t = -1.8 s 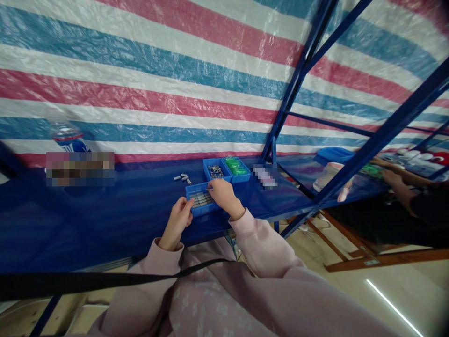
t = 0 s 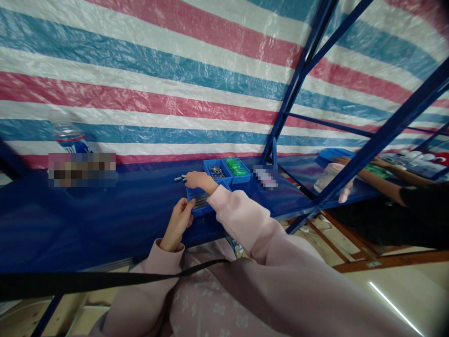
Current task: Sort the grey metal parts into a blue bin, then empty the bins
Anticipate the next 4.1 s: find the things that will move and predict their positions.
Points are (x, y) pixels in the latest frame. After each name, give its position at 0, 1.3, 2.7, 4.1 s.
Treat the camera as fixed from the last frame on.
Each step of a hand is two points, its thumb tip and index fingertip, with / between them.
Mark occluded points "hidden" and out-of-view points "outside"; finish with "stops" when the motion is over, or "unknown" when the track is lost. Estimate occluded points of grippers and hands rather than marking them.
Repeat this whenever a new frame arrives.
small grey metal cylinder: hidden (198, 180) (214, 190) hidden
right hand: (187, 184)/(188, 181) (205, 178)/(198, 179) (220, 187)/(214, 189) (189, 177)/(186, 175)

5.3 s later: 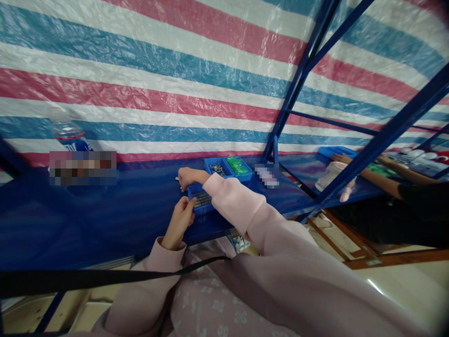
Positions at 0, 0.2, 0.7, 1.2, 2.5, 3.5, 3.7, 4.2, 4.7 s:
small grey metal cylinder: (187, 178) (187, 178) (187, 178) (187, 178) (187, 178) hidden hidden (199, 188) hidden
right hand: (184, 193)/(183, 187) (184, 192)/(181, 189) (184, 179)/(178, 178) (206, 188)/(200, 188) (187, 178)/(183, 179) (183, 187)/(179, 185) (184, 179)/(180, 179) (206, 186)/(201, 188) (197, 197)/(194, 197)

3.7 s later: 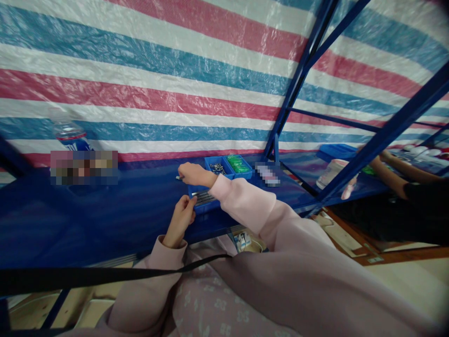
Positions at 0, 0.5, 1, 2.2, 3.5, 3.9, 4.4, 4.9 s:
blue bin of grey metal cylinders: (206, 198) (209, 197) (208, 201) (203, 199) (209, 200) (208, 196) (197, 194) (187, 187)
small grey metal cylinder: (178, 177) (178, 177) (178, 177) (175, 177) (198, 196) hidden hidden hidden
left hand: (198, 196)/(190, 204) (199, 197)/(191, 205) (199, 196)/(191, 204) (199, 195)/(190, 204) (200, 195)/(191, 205) (195, 196)/(186, 202) (224, 203)/(217, 199) (198, 201)/(204, 196)
right hand: (184, 178)/(181, 178) (206, 185)/(202, 187) (198, 195)/(195, 195) (179, 176)/(175, 179) (201, 195)/(196, 196) (221, 182)/(216, 178) (230, 181)/(226, 176) (226, 180)/(226, 173)

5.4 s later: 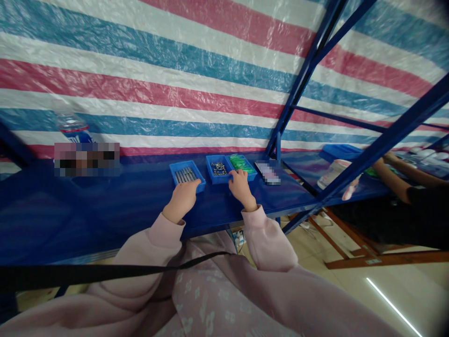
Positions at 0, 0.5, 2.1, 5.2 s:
left hand: (191, 190)/(202, 183) (206, 189)/(205, 183) (211, 187)/(214, 186) (197, 192)/(202, 182)
right hand: (233, 179)/(228, 174) (235, 185)/(227, 181) (233, 185)/(229, 179) (295, 173)/(298, 157)

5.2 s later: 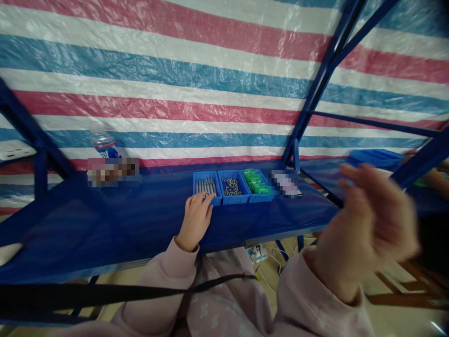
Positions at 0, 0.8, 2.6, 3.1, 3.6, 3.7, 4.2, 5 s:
left hand: (211, 205)/(216, 195) (209, 212)/(203, 196) unknown
right hand: (322, 191)/(325, 173) (223, 212)/(216, 198) (215, 206)/(199, 219) (213, 206)/(200, 226) (217, 204)/(206, 225) (217, 204)/(208, 226) (217, 203)/(215, 223) (218, 204)/(213, 218)

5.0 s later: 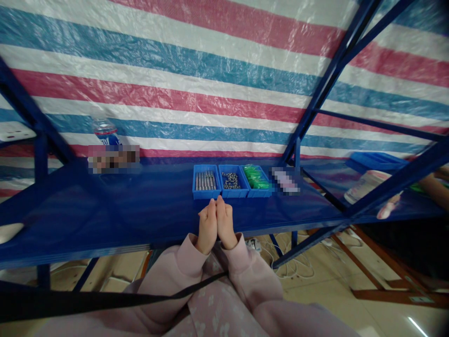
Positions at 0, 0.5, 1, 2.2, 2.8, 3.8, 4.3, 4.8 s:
blue bin of grey metal cylinders: (206, 181) (206, 181) (206, 181) (206, 181) (207, 180) (185, 183) (185, 181) (188, 180)
left hand: (217, 199)/(221, 209) (215, 200)/(220, 211) (215, 199)/(219, 211) (215, 198)/(222, 210) (207, 192)/(204, 191) (189, 194)/(178, 189) (186, 190)/(179, 176) (195, 190)/(181, 174)
right hand: (219, 195)/(212, 208) (218, 196)/(208, 208) (218, 196)/(209, 208) (217, 195)/(216, 214) (213, 195)/(206, 210) (192, 197)/(191, 195) (189, 200)/(188, 200) (197, 201)/(194, 197)

